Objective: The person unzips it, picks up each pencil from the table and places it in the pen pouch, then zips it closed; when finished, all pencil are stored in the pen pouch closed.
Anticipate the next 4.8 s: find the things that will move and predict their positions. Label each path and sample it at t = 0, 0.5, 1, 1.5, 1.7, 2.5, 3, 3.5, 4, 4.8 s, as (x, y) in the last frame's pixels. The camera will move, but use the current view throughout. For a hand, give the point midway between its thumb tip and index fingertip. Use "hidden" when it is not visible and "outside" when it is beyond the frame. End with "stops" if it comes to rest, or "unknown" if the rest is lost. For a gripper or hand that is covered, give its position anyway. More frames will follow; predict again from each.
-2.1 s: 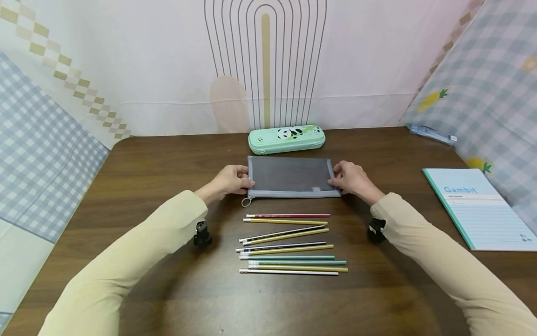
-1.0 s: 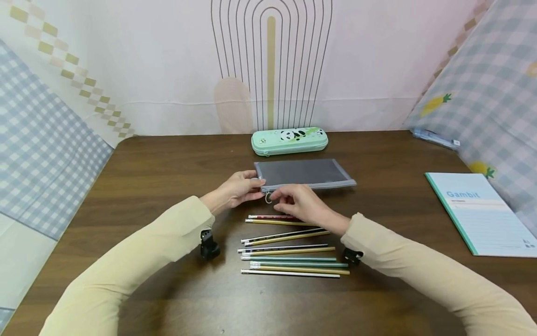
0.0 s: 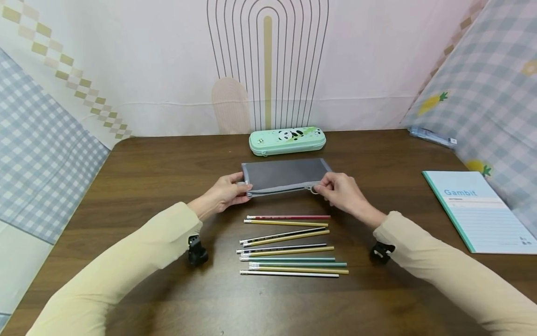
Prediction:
gray mesh pen pouch: (287, 175) (282, 176) (283, 177) (284, 178) (286, 178) (293, 180) (294, 181) (295, 183) (301, 184) (311, 185)
left hand: (250, 180) (241, 178) (242, 177) (245, 178) (245, 178) (242, 174) (289, 205) (294, 198) (301, 196) (309, 198)
right hand: (320, 190) (344, 189) (344, 191) (333, 177) (330, 174) (334, 180) (337, 184) (339, 190) (334, 180) (326, 191)

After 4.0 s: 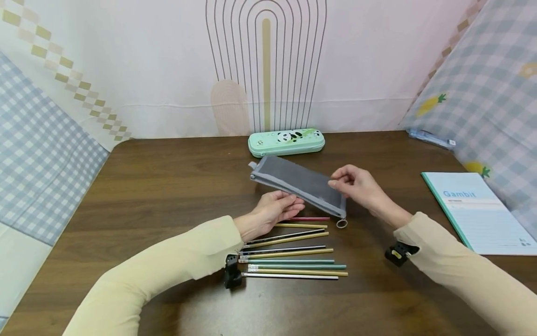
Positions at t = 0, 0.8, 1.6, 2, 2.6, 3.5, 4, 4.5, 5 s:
gray mesh pen pouch: (300, 186) (310, 187) (358, 198) (358, 198) (351, 197) (348, 197) (352, 197) stops
red pencil: (294, 219) (294, 219) (286, 219) (280, 213) (314, 196) hidden hidden hidden hidden
left hand: (300, 197) (308, 199) (282, 216) (272, 212) (314, 198) (338, 194) (302, 205) (281, 224) (276, 220)
right hand: (333, 182) (325, 193) (353, 192) (352, 191) (343, 190) (339, 190) (343, 189) stops

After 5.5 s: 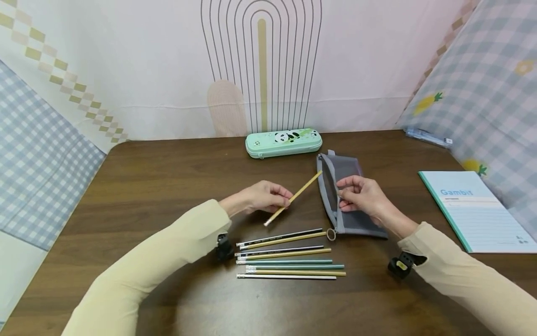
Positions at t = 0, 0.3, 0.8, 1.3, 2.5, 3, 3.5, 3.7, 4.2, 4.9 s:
yellow pencil: (293, 199) (314, 193) (327, 196) hidden hidden hidden hidden hidden hidden hidden
black and white striped pencil: (279, 237) (279, 237) (279, 237) (279, 237) (279, 239) (275, 227) (310, 197) (322, 194) (333, 204) hidden
left hand: (293, 202) (317, 193) (331, 192) (328, 198) (282, 240) (280, 229) (314, 193) (326, 187) (334, 187) (308, 211)

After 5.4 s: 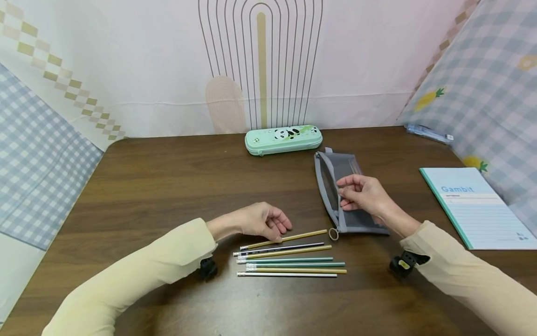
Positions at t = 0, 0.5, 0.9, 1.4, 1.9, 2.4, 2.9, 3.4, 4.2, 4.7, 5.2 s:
yellow pencil: (284, 239) (283, 239) (282, 233) (286, 210) (310, 194) (328, 195) hidden hidden hidden hidden hidden
left hand: (287, 235) (285, 238) (279, 233) (287, 212) (314, 191) (330, 187) (334, 186) (325, 196) (289, 243) (287, 250) (284, 244)

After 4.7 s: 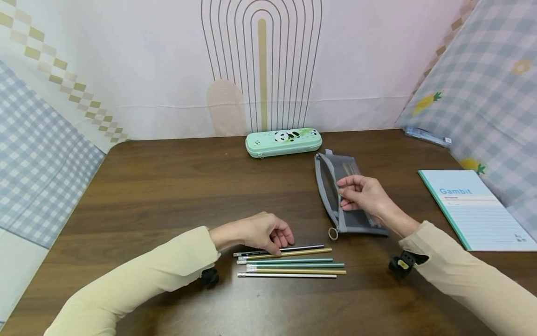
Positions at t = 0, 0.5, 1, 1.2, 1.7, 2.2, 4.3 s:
navy and white striped pencil: (279, 250) (275, 247) (300, 200) (315, 193) (329, 195) hidden hidden
left hand: (287, 250) (284, 245) (307, 192) (320, 185) (331, 182) (334, 181) (280, 246)

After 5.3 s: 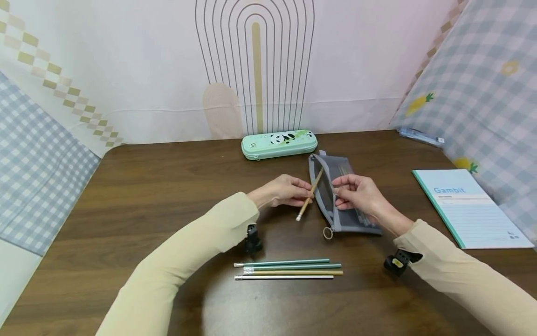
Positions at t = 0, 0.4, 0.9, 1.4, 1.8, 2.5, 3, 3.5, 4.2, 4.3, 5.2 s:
yellow pencil: (310, 194) (326, 193) hidden hidden hidden hidden hidden hidden hidden hidden hidden
teal green pencil: (282, 263) (282, 263) (282, 263) (282, 263) (282, 263) (282, 260) (283, 258) (276, 247) (301, 201) (308, 198) hidden
left hand: (314, 192) (329, 187) (332, 186) (317, 212) (291, 253) (287, 259) (282, 256) (275, 246) (306, 199) (314, 195) (331, 187)

